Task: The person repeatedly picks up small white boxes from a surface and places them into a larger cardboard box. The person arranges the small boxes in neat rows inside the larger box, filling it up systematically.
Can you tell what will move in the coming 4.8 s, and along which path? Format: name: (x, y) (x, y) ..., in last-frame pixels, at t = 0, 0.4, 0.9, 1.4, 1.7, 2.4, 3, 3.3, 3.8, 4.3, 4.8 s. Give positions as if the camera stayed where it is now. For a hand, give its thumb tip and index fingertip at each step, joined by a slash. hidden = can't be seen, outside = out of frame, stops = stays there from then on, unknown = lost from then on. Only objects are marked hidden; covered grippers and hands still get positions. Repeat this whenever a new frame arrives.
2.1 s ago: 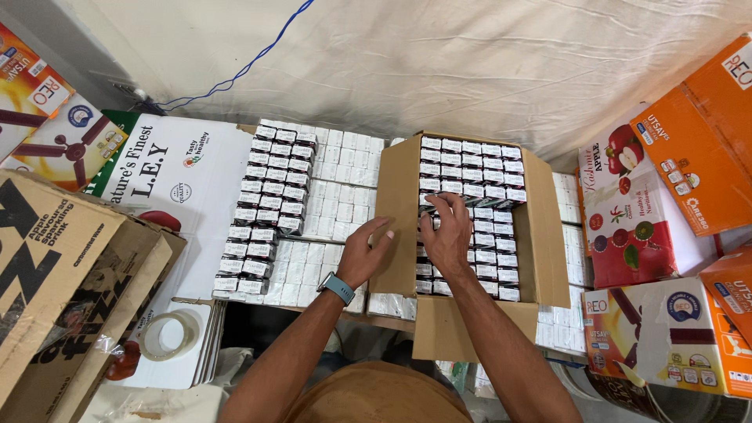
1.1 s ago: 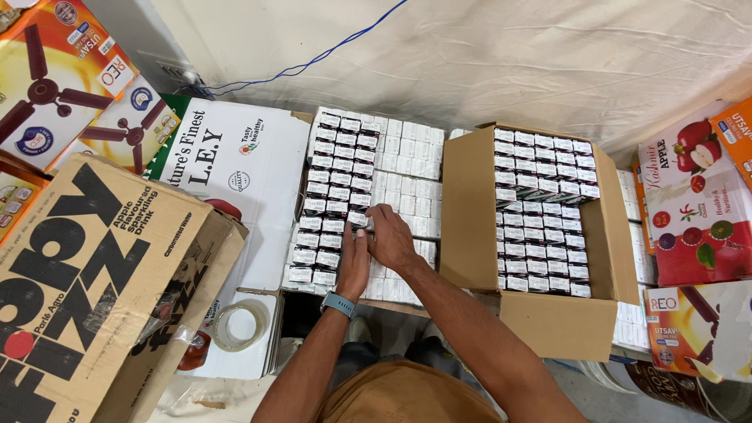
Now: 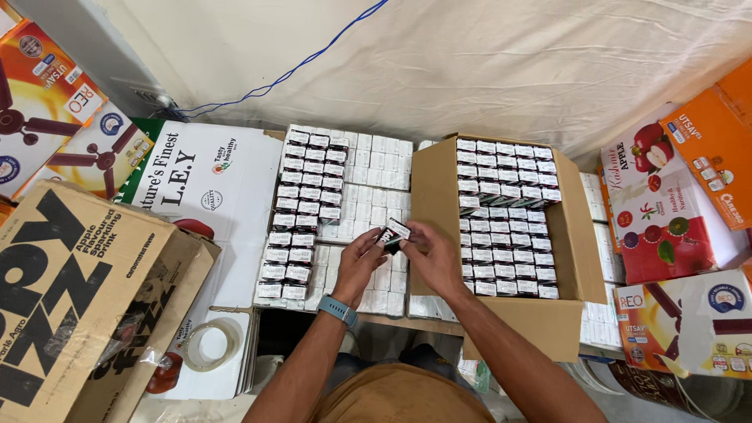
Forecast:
small white-topped drink carton: (394, 234) (456, 227) (494, 216) (492, 210) (489, 202) stops
small white-topped drink carton: (329, 214) (329, 214) (329, 214) (329, 214) (329, 214) (329, 214) (329, 214) (329, 214) (330, 219) (334, 222) (385, 222)
left hand: (382, 243)/(380, 229) (434, 225)/(441, 220) (481, 211)/(469, 218) (480, 206)/(467, 215) (490, 200)/(477, 208) (492, 207)/(480, 202) (405, 223)/(398, 212) (364, 238)/(360, 230) (324, 229)/(329, 229) (323, 230)/(331, 230) (374, 232)/(380, 231)
right hand: (400, 242)/(405, 221) (462, 239)/(468, 213) (500, 225)/(500, 202) (495, 218)/(498, 200) (490, 211)/(494, 194) (495, 216)/(508, 190) (429, 221)/(429, 197) (374, 240)/(369, 219) (338, 238)/(338, 208) (340, 230)/(342, 213) (393, 231)/(394, 211)

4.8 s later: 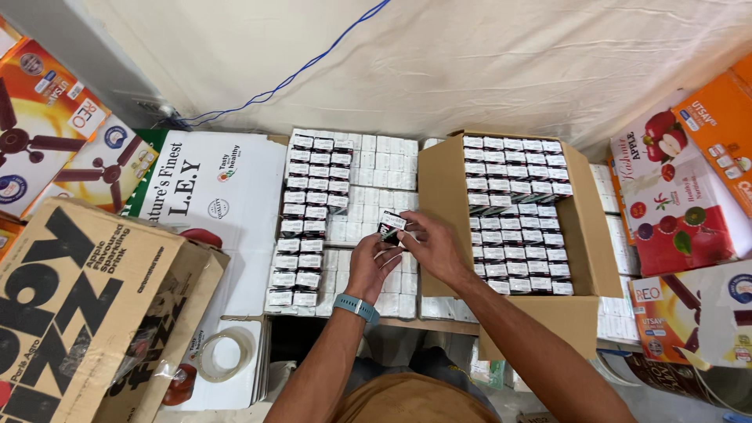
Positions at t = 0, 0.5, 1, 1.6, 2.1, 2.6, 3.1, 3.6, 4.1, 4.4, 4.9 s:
small white-topped drink carton: (391, 226) (484, 215) (528, 217) (518, 200) stops
small white-topped drink carton: (337, 202) (337, 202) (337, 202) (337, 202) (337, 202) (337, 202) (337, 202) (335, 204) (337, 209) (346, 214) (396, 215)
left hand: (380, 236)/(386, 235) (464, 222)/(465, 227) (511, 219)/(501, 226) (497, 208)/(493, 215) (498, 216)/(498, 215) (496, 218)/(494, 205) (371, 236)/(369, 226) (334, 217)/(337, 218) (334, 214)/(345, 218) (334, 217)/(348, 218) (375, 215)/(382, 215)
right hand: (399, 235)/(400, 215) (489, 230)/(496, 203) (532, 230)/(535, 206) (521, 212)/(524, 194) (524, 212)/(523, 195) (515, 204)/(515, 187) (387, 237)/(386, 219) (350, 217)/(350, 196) (340, 223)/(348, 209) (348, 225)/(354, 210) (402, 223)/(405, 202)

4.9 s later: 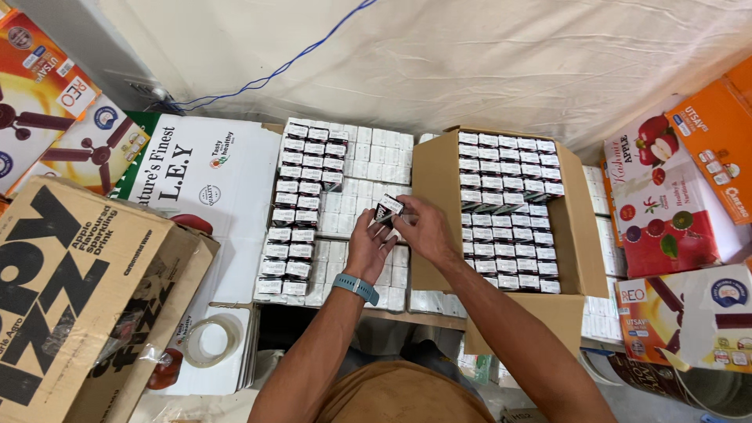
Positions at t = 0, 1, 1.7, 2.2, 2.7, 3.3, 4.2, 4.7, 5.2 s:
small white-topped drink carton: (388, 210) (533, 219) (525, 201) (527, 200) (530, 200) stops
small white-topped drink carton: (331, 179) (331, 179) (331, 179) (331, 179) (331, 179) (331, 179) (330, 185) (340, 187) (401, 196)
left hand: (367, 209)/(375, 209) (505, 212)/(495, 221) (505, 197)/(508, 208) (501, 196)/(516, 208) (481, 195)/(482, 192) (376, 232)/(379, 228) (325, 188)/(339, 191) (328, 191)/(339, 197) (389, 194)/(392, 202)
right hand: (393, 218)/(398, 197) (543, 232)/(545, 207) (534, 213)/(534, 195) (537, 214)/(533, 197) (521, 208)/(519, 192) (399, 234)/(393, 223) (338, 200)/(337, 178) (347, 193)/(346, 179) (413, 201)/(406, 183)

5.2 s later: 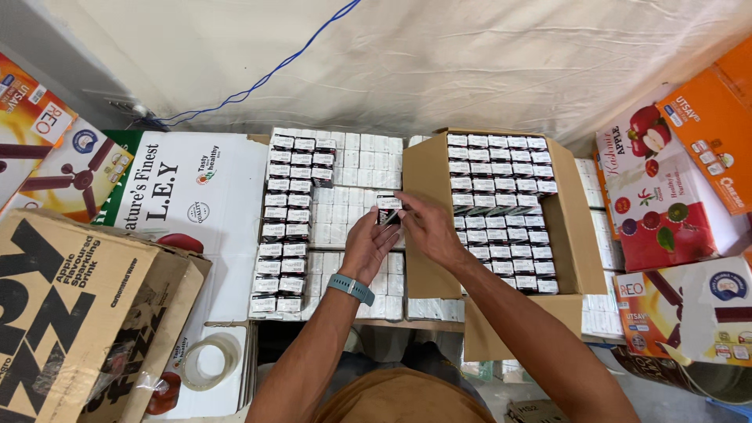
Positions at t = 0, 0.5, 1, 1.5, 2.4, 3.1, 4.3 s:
small white-topped drink carton: (389, 208) (483, 219) (546, 224) (543, 201) (549, 200) stops
left hand: (377, 206)/(381, 213) (475, 214)/(467, 215) (522, 220)/(511, 225) (523, 205)/(510, 215) (511, 212)/(503, 209) (375, 255)/(375, 245) (292, 309)/(312, 318)
right hand: (401, 212)/(394, 193) (485, 232)/(490, 202) (550, 235)/(552, 212) (544, 211)/(546, 193) (534, 212)/(535, 196) (400, 252)/(394, 241) (304, 320)/(308, 299)

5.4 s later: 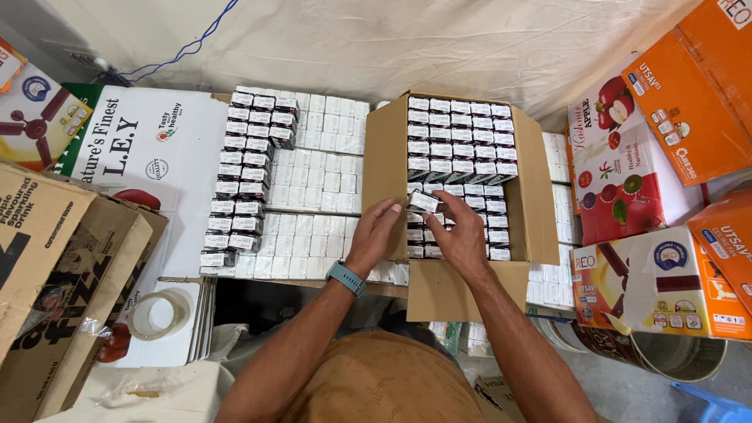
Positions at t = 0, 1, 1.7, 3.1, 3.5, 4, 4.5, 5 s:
small white-topped drink carton: (423, 204) (420, 183) stops
small white-topped drink carton: (241, 242) (241, 242) (241, 242) (242, 249) (274, 233) (370, 205) (445, 199) (441, 183)
left hand: (400, 204)/(395, 197) (423, 222)/(417, 178) (419, 213)/(400, 176) (253, 274)/(249, 259) (264, 258)/(274, 252) (357, 223)/(357, 205) (429, 230)/(430, 197) (429, 231)/(426, 186)
right hand: (428, 218)/(434, 193) (422, 193)/(429, 189) (443, 189)/(440, 186) (248, 260)/(251, 239) (283, 243)/(289, 223) (382, 214)/(384, 188) (453, 211)/(457, 188) (450, 190)/(450, 172)

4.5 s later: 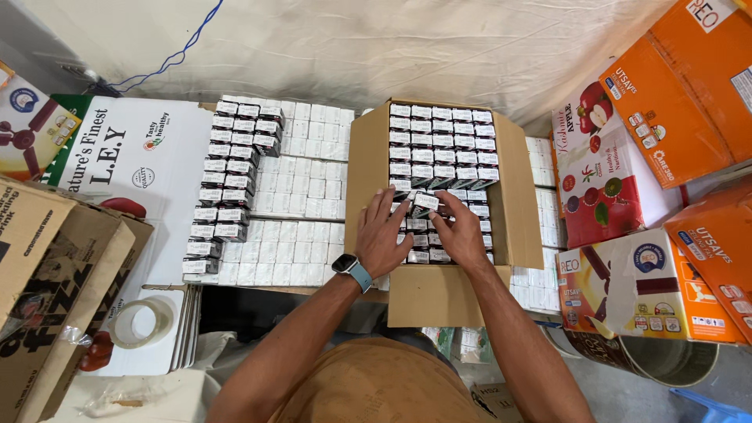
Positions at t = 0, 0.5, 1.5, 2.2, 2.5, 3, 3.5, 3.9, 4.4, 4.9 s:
small white-topped drink carton: (424, 204) (420, 188) stops
small white-topped drink carton: (264, 142) (264, 142) (264, 142) (264, 142) (263, 144) (271, 149) (342, 154) (426, 171) (448, 188) (446, 188)
left hand: (408, 235)/(409, 202) (410, 236)/(406, 192) (376, 227)/(361, 190) (244, 153)/(254, 154) (231, 145)/(254, 153) (247, 146)/(257, 150) (324, 161)/(329, 148) (411, 193)/(409, 164) (426, 219)/(431, 184) (424, 220)/(431, 183)
right hand: (433, 216)/(436, 193) (431, 195)/(430, 178) (428, 194)/(429, 171) (277, 168)/(279, 145) (272, 159)/(277, 137) (275, 159)/(286, 144) (348, 161)/(355, 139) (434, 178)/(439, 153) (456, 199)/(458, 179) (457, 198)/(454, 181)

